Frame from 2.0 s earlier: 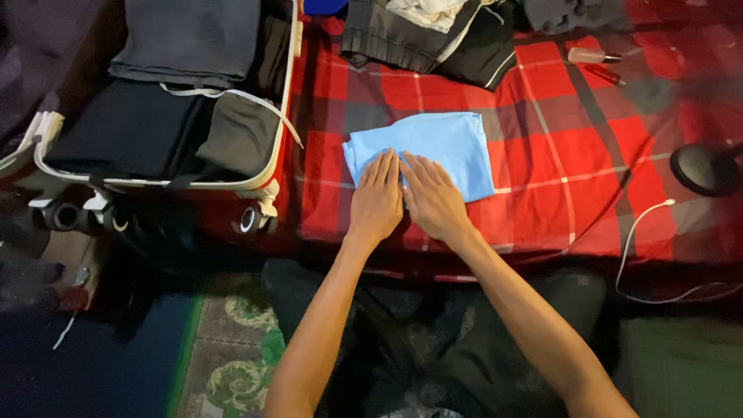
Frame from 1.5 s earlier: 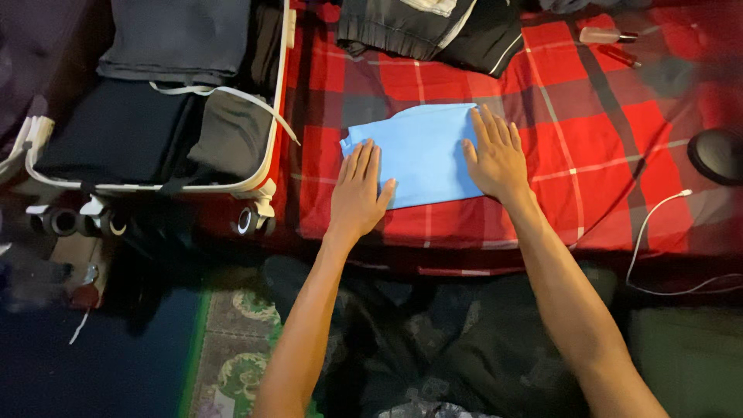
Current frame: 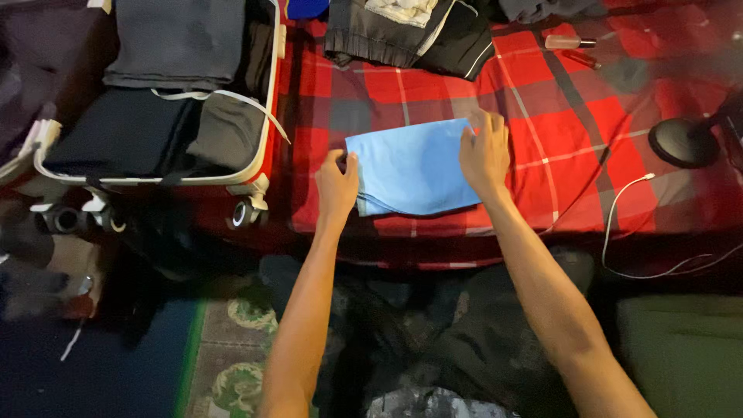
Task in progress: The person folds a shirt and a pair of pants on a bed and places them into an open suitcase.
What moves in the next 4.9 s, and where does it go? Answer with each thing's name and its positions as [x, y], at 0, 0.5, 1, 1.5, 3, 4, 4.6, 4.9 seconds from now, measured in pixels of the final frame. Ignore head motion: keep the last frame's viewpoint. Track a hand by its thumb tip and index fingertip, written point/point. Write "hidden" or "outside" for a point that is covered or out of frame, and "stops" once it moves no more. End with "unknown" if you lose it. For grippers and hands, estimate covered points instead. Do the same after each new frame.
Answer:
left hand: [355, 153]/[344, 151] [388, 160]/[385, 135] [382, 158]/[369, 127] [378, 161]/[364, 131] [376, 194]/[369, 165] [416, 193]/[431, 174] [418, 199]/[418, 190] [399, 162]/[390, 142]
right hand: [466, 129]/[474, 111] [395, 172]/[387, 144] [418, 142]/[430, 114] [414, 159]/[419, 132] [461, 178]/[459, 153] [453, 197]/[450, 180] [477, 205]/[465, 188] [419, 173]/[407, 155]

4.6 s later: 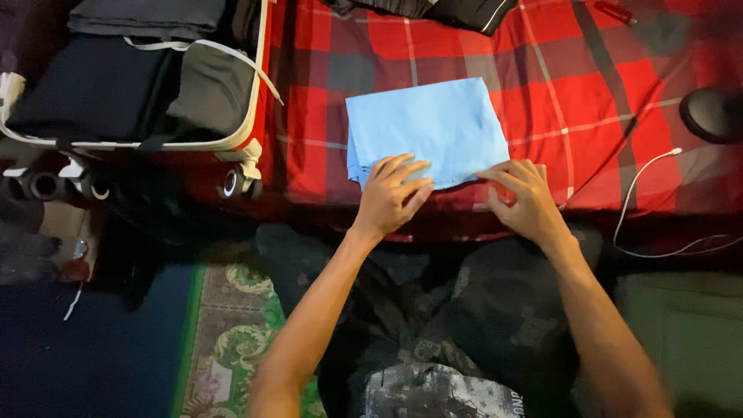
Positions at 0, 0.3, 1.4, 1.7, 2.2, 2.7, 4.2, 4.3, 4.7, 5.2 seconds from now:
light blue folded shirt: [426, 134] [426, 134] [426, 134] [425, 130] [427, 136] [423, 118] outside outside stops
left hand: [427, 186]/[428, 176] [407, 143]/[399, 121] [383, 138]/[354, 104] [387, 141]/[349, 105] [376, 138]/[346, 128] [355, 108]/[335, 83] outside [158, 4]/outside [160, 9]/outside [159, 9]/outside
right hand: [491, 194]/[480, 176] [430, 158]/[418, 137] [470, 121]/[484, 88] [481, 123]/[497, 93] [478, 122]/[489, 97] [474, 116]/[486, 88] outside outside outside outside

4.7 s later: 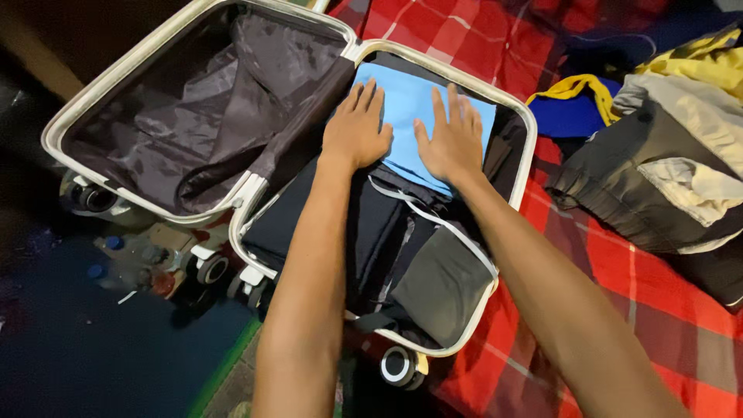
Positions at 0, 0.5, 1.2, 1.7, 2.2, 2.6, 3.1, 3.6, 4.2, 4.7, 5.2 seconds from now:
white and grey shorts: [662, 168] [662, 168] [662, 168] [662, 168] [662, 168] [662, 168] [662, 168] [662, 168] [658, 187] [716, 285] outside
left hand: [388, 128]/[376, 91] [385, 126]/[381, 92] [388, 124]/[382, 92] [394, 129]/[389, 96] [391, 132]/[388, 103] [422, 178]/[436, 163] [566, 209]/[587, 190] [545, 217]/[540, 198] [505, 191]/[520, 189] [552, 241]/[550, 231] [516, 387]/[516, 364]
right hand: [416, 124]/[438, 88] [409, 128]/[420, 90] [393, 125]/[391, 93] [418, 132]/[447, 100] [418, 153]/[447, 121] [439, 194]/[446, 167] [580, 220]/[582, 214] [585, 248]/[626, 210] [612, 255]/[616, 247] outside/[742, 392] outside

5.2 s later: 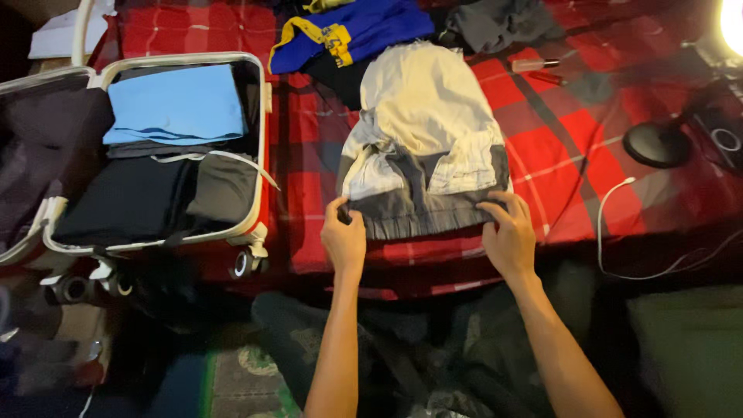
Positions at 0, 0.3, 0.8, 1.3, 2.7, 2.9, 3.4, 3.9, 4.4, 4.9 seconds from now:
white and grey shorts: [424, 145] [426, 155] [425, 155] [420, 157] [407, 143] [407, 143] [417, 146] [416, 159] [403, 173] [410, 171]
left hand: [351, 205]/[343, 192] [353, 215]/[333, 200] [359, 139]/[360, 156] [340, 141]/[347, 144] [314, 122]/[289, 98] [322, 153]/[295, 135] [335, 184]/[317, 165] [377, 175]/[369, 150] [439, 93]/[416, 73] [447, 79]/[445, 86]
right hand: [494, 222]/[482, 204] [502, 235]/[487, 216] [465, 173]/[459, 161] [491, 122]/[485, 99] [382, 83]/[384, 52] [416, 134]/[416, 110] [500, 202]/[526, 180] [519, 191]/[539, 162] [493, 111]/[496, 93] [518, 80]/[513, 89]

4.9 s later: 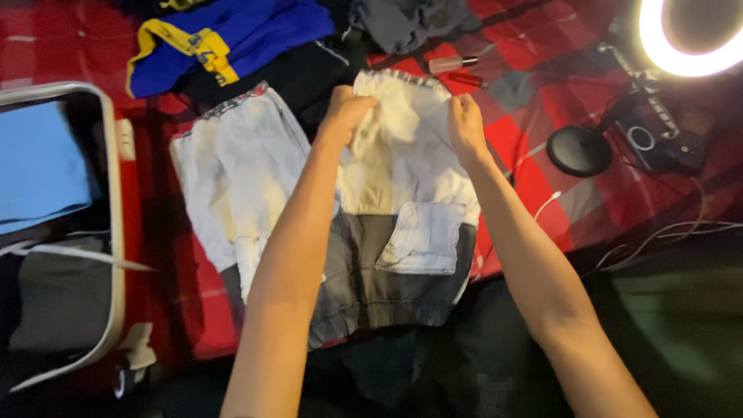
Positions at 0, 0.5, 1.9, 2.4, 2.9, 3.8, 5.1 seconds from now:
white and grey shorts: [346, 212] [343, 213] [328, 215] [328, 215] [328, 215] [328, 215] [345, 220]
left hand: [376, 100]/[375, 106] [374, 51]/[380, 49] [386, 184]/[374, 152] [379, 181]/[357, 145] [377, 180]/[351, 140] [376, 178]/[366, 148] [182, 168]/[163, 159]
right hand: [454, 100]/[450, 108] [469, 78]/[433, 80] [389, 176]/[382, 145] [386, 135]/[380, 109] [371, 150]/[363, 121] [420, 146]/[431, 115] [253, 175]/[240, 146]

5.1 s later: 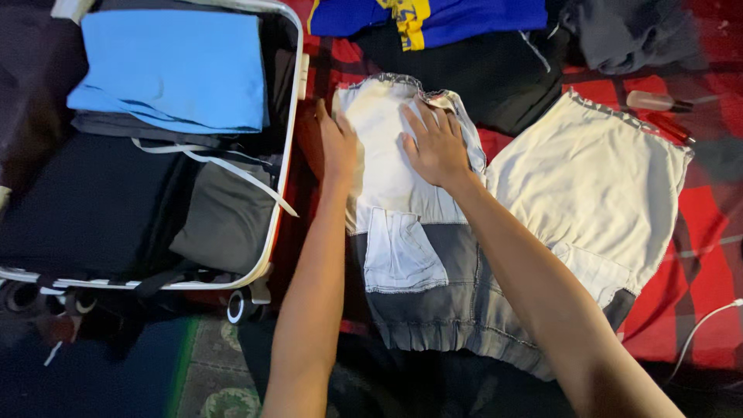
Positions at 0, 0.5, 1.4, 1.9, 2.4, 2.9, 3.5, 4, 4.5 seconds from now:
white and grey shorts: [482, 218] [485, 214] [489, 221] [489, 221] [489, 221] [493, 231] [498, 246] [498, 246] [484, 217]
left hand: [345, 109]/[328, 94] [339, 104]/[321, 79] [389, 124]/[381, 99] [437, 233]/[430, 199] [407, 266]/[363, 243] [394, 275]/[368, 251] [576, 361]/[582, 314] [481, 261]/[486, 248] [417, 194]/[418, 171]
right hand: [404, 140]/[405, 107] [403, 135]/[404, 102] [420, 169]/[416, 140] [447, 252]/[443, 219] [558, 307]/[611, 296] [590, 323]/[625, 306] [628, 233]/[649, 210] [498, 211]/[493, 193] [450, 120]/[451, 84]

